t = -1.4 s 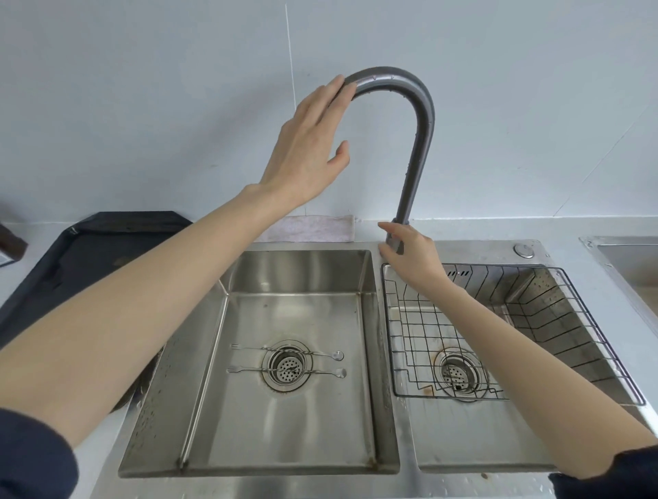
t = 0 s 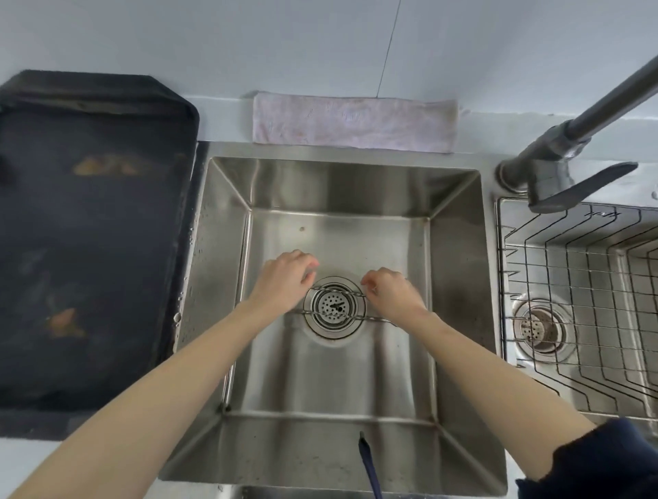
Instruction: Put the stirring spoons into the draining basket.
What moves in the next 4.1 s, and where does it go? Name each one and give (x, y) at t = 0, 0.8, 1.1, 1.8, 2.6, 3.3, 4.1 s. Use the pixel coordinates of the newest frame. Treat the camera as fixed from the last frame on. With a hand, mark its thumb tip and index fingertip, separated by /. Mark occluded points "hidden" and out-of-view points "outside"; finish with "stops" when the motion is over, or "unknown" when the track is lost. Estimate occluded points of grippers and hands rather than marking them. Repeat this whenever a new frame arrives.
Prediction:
twisted metal stirring spoon: (334, 290) (337, 294) (340, 293) (372, 294) (605, 331) (619, 310) (586, 315)
left hand: (313, 267)/(315, 260) (317, 282)/(318, 277) (319, 280)/(320, 278) (337, 290)/(338, 282) (594, 331)/(577, 318) (613, 303)/(598, 298) (567, 304)/(560, 300)
right hand: (369, 284)/(363, 280) (375, 295)/(368, 287) (379, 290)/(374, 286) (437, 292)/(422, 278) outside outside (644, 314)/(627, 309)

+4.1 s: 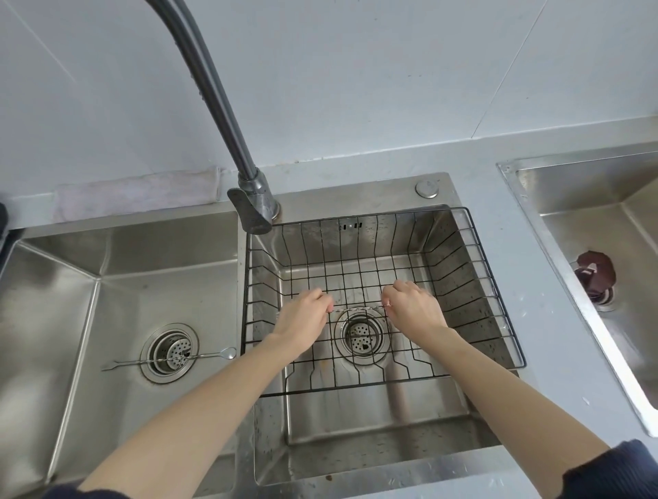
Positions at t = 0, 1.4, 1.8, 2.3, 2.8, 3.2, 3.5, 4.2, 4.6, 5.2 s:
twisted metal stirring spoon: (171, 359) (171, 359) (171, 359) (167, 361) (177, 362) (176, 365) (164, 353) (134, 333) (161, 336) (319, 316)
left hand: (324, 304)/(330, 301) (109, 339)/(126, 315) (105, 350)/(117, 329) (137, 357)/(152, 344) (149, 358)/(165, 349) (146, 357)/(161, 352) (132, 346)/(145, 342) (89, 336)/(110, 326) (115, 343)/(135, 329) (278, 318)/(286, 310)
right hand: (391, 299)/(388, 298) (168, 330)/(168, 308) (164, 341)/(167, 326) (194, 350)/(194, 345) (202, 352)/(197, 346) (198, 349)/(195, 346) (188, 342)/(183, 334) (165, 321)/(159, 313) (205, 326)/(194, 317) (365, 309)/(354, 301)

